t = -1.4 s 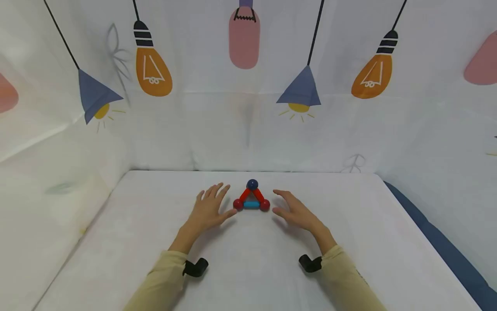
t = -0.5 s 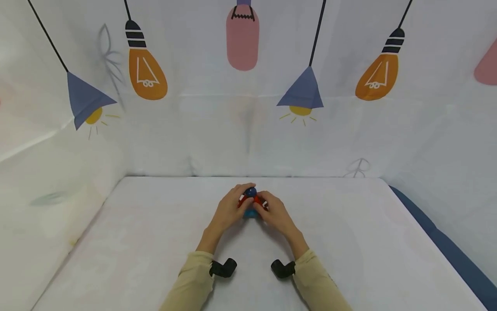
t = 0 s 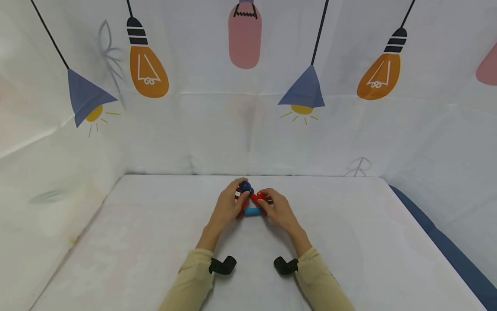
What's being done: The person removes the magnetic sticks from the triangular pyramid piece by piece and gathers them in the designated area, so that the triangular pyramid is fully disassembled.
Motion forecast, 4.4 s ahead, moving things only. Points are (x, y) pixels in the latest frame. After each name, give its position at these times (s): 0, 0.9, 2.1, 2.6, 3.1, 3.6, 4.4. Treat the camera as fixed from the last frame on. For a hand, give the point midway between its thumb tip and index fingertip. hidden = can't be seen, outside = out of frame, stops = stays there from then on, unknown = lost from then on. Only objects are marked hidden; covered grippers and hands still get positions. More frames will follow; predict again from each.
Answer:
dark blue ball: (245, 187) (232, 210) (233, 212) (233, 213) (233, 214) (230, 216) (224, 214)
red magnetic stick: (245, 203) (243, 218) (247, 218) (244, 216) (245, 218) (244, 219) (247, 220)
red magnetic stick: (256, 199) (291, 212) (294, 208) (295, 209) (296, 211) stops
light blue magnetic stick: (252, 212) (267, 217) hidden (276, 211) stops
left hand: (249, 189) (230, 213) (234, 215) (234, 215) (235, 217) (231, 217) (225, 215)
right hand: (258, 199) (298, 214) (242, 202) (244, 219) (245, 222) stops

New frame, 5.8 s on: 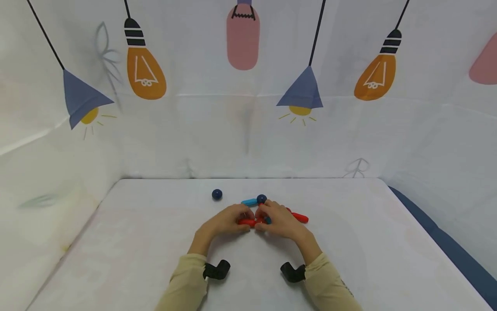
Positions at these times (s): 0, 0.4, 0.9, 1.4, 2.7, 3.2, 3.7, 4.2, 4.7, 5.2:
dark blue ball: (262, 199) (264, 199) (262, 201) (259, 209) (254, 217) (252, 217) (250, 217) (244, 221) (241, 216) (219, 193)
red ball: (258, 223) (261, 223) (261, 229) (263, 237) (265, 246) (263, 246) (262, 247) (265, 246) (261, 243) (261, 240)
red magnetic stick: (247, 223) (228, 223) (204, 214) stops
red magnetic stick: hidden (262, 209) (262, 217) (261, 223) (260, 231) (258, 231) (256, 232) (254, 233) (249, 227) (249, 229)
red magnetic stick: (300, 218) (303, 219) (308, 224) (305, 223) (302, 221) (300, 221) (297, 220) (301, 222) (292, 217) (292, 214)
light blue magnetic stick: (248, 202) (252, 203) (251, 206) (247, 214) (207, 217) (205, 217) stops
light blue magnetic stick: (268, 220) (269, 220) (270, 226) (271, 231) (272, 237) (270, 238) (268, 238) (271, 236) (270, 234) (268, 232)
left hand: (251, 225) (233, 227) (209, 213) (249, 218) (206, 220) (206, 213) (253, 222) (247, 225) (244, 220) (221, 196)
right hand: (257, 227) (259, 228) (260, 215) (261, 211) (262, 222) (260, 223) (258, 223) (258, 217) (247, 227) (247, 231)

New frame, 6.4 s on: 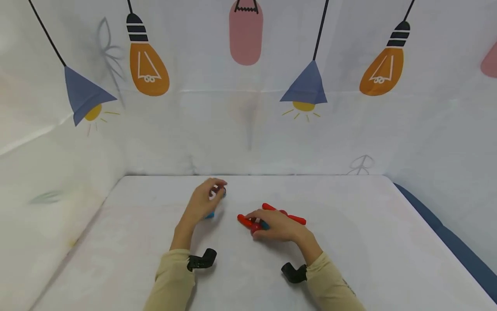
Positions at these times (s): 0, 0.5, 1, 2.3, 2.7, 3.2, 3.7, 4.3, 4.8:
red ball: (256, 229) (255, 221) (256, 219) (251, 221) (251, 223) (249, 220) (243, 213) (236, 189) (233, 190)
red magnetic stick: (245, 222) (242, 221) (237, 221) (204, 215) stops
red magnetic stick: (269, 207) (274, 206) (277, 205) hidden hidden hidden hidden (257, 209) (253, 211)
light blue magnetic stick: (265, 225) (265, 220) (264, 218) (263, 219) (263, 221) (262, 221) (261, 221) (252, 225) (249, 230)
left hand: (225, 192) (246, 225) (239, 228) (207, 216) (206, 215) (250, 223) (248, 217) (240, 191) (238, 190)
right hand: (250, 231) (253, 226) (253, 223) (258, 224) (257, 226) (256, 224) (255, 227) (247, 231) (243, 236)

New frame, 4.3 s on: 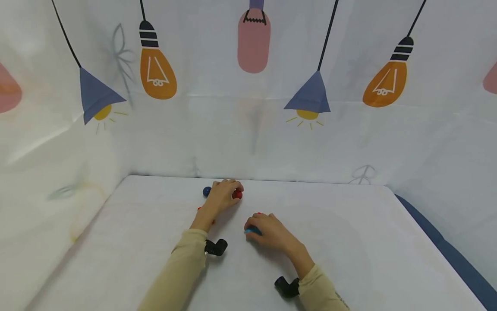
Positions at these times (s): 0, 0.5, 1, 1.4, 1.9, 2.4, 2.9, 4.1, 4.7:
red magnetic stick: (257, 214) (253, 216) (255, 219) (250, 224) (247, 225) (246, 229) (248, 231) (229, 227) (209, 225)
red magnetic stick: hidden hidden hidden hidden (276, 221) (269, 220) (254, 218) (251, 221) (251, 221)
light blue magnetic stick: (252, 231) (249, 235) (251, 239) (252, 243) (254, 243) (274, 242) (269, 226) stops
left hand: (241, 196) (239, 194) (247, 216) (254, 226) (249, 231) (247, 233) (248, 237) (226, 231) (206, 227)
right hand: (247, 236) (243, 241) (250, 243) (251, 246) (254, 247) (267, 242) (262, 234) stops

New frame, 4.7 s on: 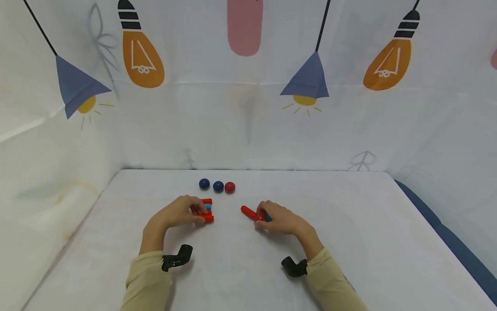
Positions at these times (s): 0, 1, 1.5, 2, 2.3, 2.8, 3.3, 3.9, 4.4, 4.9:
red magnetic stick: (248, 213) (246, 215) (245, 217) (246, 214) (232, 206) (213, 219) (208, 224) (207, 221) (202, 225) (202, 225)
left hand: (203, 220) (244, 219) (248, 221) (247, 216) (234, 210) (214, 223) (208, 229) (210, 226) (254, 222) (256, 222)

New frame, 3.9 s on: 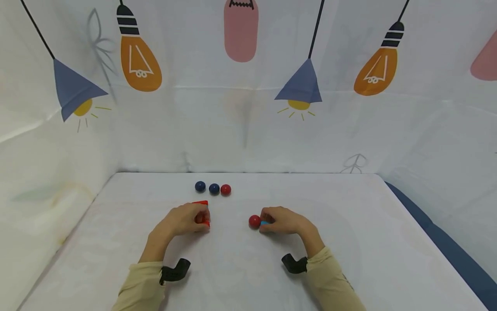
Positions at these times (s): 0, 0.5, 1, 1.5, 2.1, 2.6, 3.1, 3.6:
red ball: (255, 222) (250, 222) (250, 219) (240, 189) stops
light blue magnetic stick: (266, 223) (261, 223) (260, 222) (260, 226) (261, 224) (262, 221) (251, 210) (238, 219)
left hand: (207, 228) (250, 224) (252, 224) (242, 192) (240, 191) (248, 205) (251, 215) (236, 223)
right hand: (262, 230) (258, 231) (257, 230) (258, 232) (258, 231) (259, 228) (258, 214) (249, 223)

